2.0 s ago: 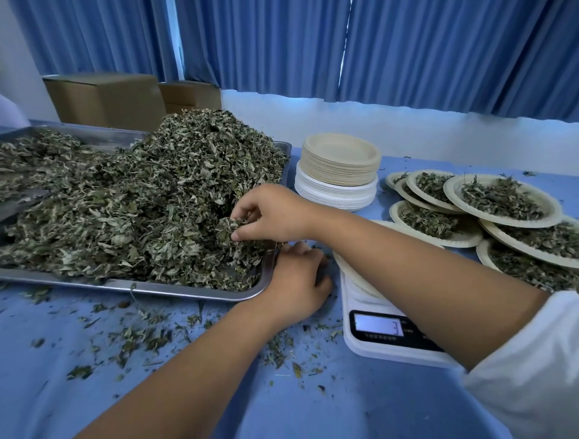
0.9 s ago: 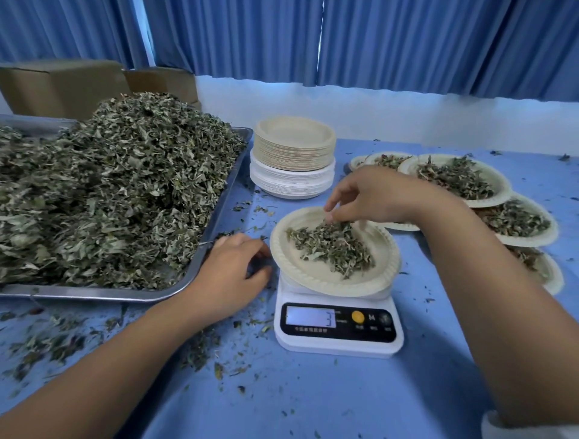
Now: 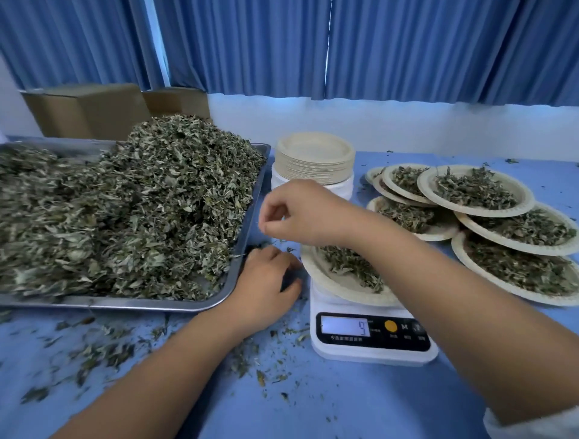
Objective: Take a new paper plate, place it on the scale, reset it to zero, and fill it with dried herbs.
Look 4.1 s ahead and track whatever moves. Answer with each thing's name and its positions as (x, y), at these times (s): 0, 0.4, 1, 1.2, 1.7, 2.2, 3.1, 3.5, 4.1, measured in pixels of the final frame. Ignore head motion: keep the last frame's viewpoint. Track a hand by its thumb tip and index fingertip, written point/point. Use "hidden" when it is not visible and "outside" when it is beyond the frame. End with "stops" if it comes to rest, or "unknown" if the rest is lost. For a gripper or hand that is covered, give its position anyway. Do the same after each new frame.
pinch of dried herbs: hidden hidden (197, 272) (188, 252) (234, 199) (339, 205) (357, 263) stops
left hand: (298, 273)/(300, 265) (298, 267)/(297, 246) (296, 269)/(298, 256) (297, 272)/(292, 267) (299, 269)/(299, 258) (301, 270)/(298, 263) (300, 272)/(294, 272) (300, 272)/(291, 273) (299, 274)/(289, 276)
right hand: (266, 225)/(262, 231) (202, 282)/(174, 229) (203, 278)/(186, 266) (189, 253)/(179, 244) (232, 208)/(225, 195) (334, 210)/(329, 194) (344, 261)/(340, 257) (341, 246)/(341, 237) (346, 240)/(347, 233)

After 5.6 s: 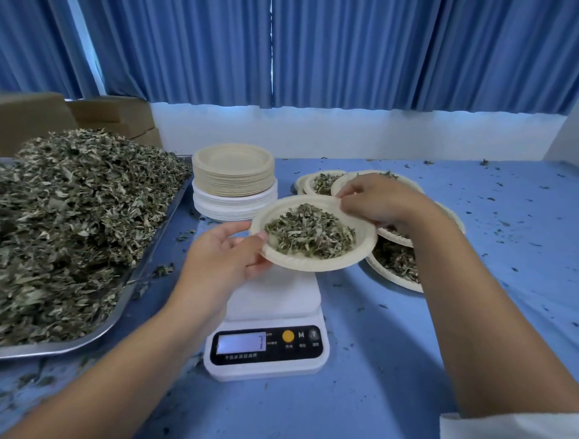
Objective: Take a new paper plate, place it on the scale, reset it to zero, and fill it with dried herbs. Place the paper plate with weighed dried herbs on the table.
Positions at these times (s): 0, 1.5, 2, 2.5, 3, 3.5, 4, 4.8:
beige paper plate with dried herbs: (313, 233) (459, 180) (469, 206) (471, 212) stops
left hand: (265, 233)/(259, 223) (424, 171)/(423, 168) (437, 196)/(437, 194) (439, 206)/(438, 200) (438, 191)/(438, 184) (407, 155)/(403, 164) (276, 165)/(277, 175) (219, 161)/(230, 174)
right hand: (349, 204)/(348, 204) (498, 188)/(503, 187) (502, 217)/(505, 214) (505, 221)/(502, 218) (493, 200)/(511, 202) (426, 154)/(419, 155) (294, 165)/(289, 171) (239, 168)/(235, 176)

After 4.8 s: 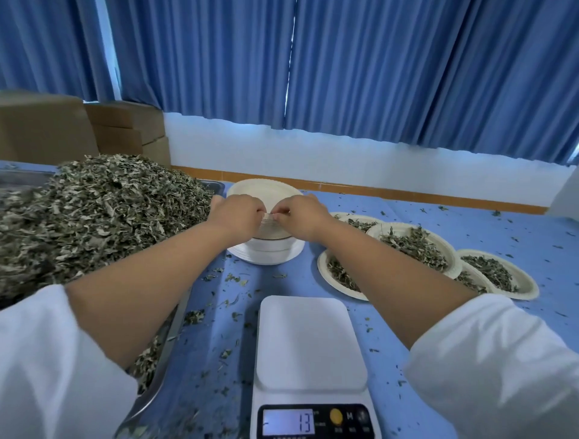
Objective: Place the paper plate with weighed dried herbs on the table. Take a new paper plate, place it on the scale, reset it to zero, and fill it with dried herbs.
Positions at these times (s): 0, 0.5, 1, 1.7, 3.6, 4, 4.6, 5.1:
beige paper plate: (264, 196) (272, 187) (310, 262) (305, 317) (310, 326) stops
clump of dried herbs: hidden hidden hidden hidden (27, 372) (88, 348) (127, 287) (229, 263)
left hand: (256, 204)/(264, 215) (265, 192)/(267, 205) (302, 316)/(310, 308) (299, 378)/(305, 369) unknown
right hand: (276, 211)/(269, 218) (285, 199)/(278, 203) (364, 270)/(361, 245) (349, 316)/(340, 294) (30, 394)/outside (96, 351)/(79, 329) (134, 296)/(130, 282) (234, 272)/(227, 263)

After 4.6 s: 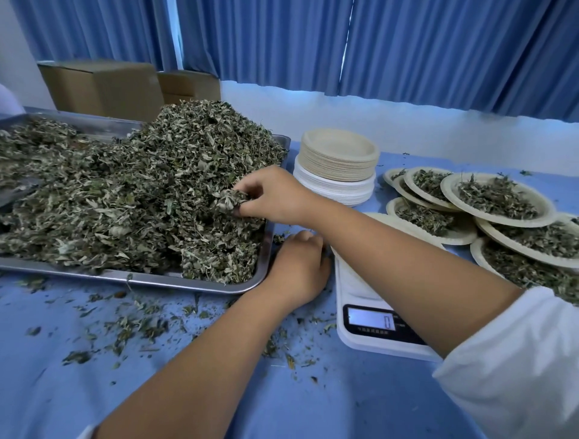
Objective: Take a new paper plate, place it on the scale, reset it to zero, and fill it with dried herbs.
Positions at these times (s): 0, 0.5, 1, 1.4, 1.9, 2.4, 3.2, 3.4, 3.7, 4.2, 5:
clump of dried herbs: (231, 201) (320, 182) (381, 235) (389, 251) (384, 257) stops
clump of dried herbs: hidden hidden hidden hidden hidden hidden (224, 261) (230, 258) (221, 239) (232, 222) (302, 193)
left hand: (321, 246)/(315, 246) (326, 253)/(321, 252) (322, 258)/(324, 252) (322, 260)/(328, 254) (320, 259)/(328, 251) (313, 250)/(325, 250) unknown
right hand: (236, 209)/(231, 199) (325, 190)/(318, 183) (383, 237)/(375, 227) (392, 239)/(380, 226) (377, 241)/(375, 236) (362, 209)/(360, 213) (232, 274)/(208, 251) (231, 264)/(220, 254) (217, 240)/(213, 231) (223, 219)/(220, 209) (296, 195)/(292, 182)

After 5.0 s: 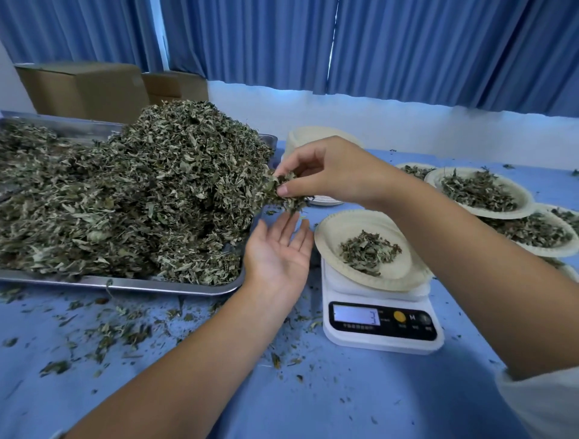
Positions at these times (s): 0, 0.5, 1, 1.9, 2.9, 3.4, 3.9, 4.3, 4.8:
clump of dried herbs: (284, 192) (345, 206) (370, 234) hidden hidden hidden hidden hidden hidden
left hand: (266, 217)/(296, 211) (281, 228)/(309, 222) (280, 226)/(311, 220) (275, 225)/(302, 219) (286, 227)/(311, 224) (285, 226)/(309, 223) (289, 227)/(312, 225) (287, 227)/(310, 227) (292, 232)/(309, 232)
right hand: (278, 194)/(274, 180) (344, 207)/(342, 195) (374, 234)/(367, 220) (308, 251)/(303, 244) (363, 229)/(361, 224) (369, 225)/(369, 226) (364, 256)/(362, 246) (346, 223)/(347, 224) (235, 225)/(230, 219)

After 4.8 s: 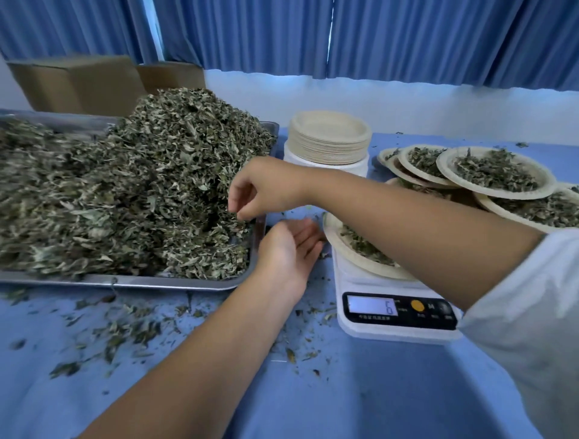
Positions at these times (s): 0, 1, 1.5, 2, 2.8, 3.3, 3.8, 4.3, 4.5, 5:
small pinch of dried herbs: hidden (223, 223) (293, 199) (361, 194) (363, 229) hidden hidden hidden hidden hidden
left hand: (299, 222)/(316, 221) (288, 218)/(320, 216) (282, 220)/(303, 213) (288, 222)/(312, 212) (289, 219)/(313, 211) (289, 219)/(315, 211) stops
right hand: (240, 216)/(233, 211) (218, 237)/(215, 230) (285, 211)/(285, 205) (348, 206)/(356, 204) (363, 225)/(358, 222) (358, 201)/(358, 202) (361, 204)/(361, 207) (359, 226)/(357, 226) (352, 226)/(351, 230) (338, 196)/(337, 201)

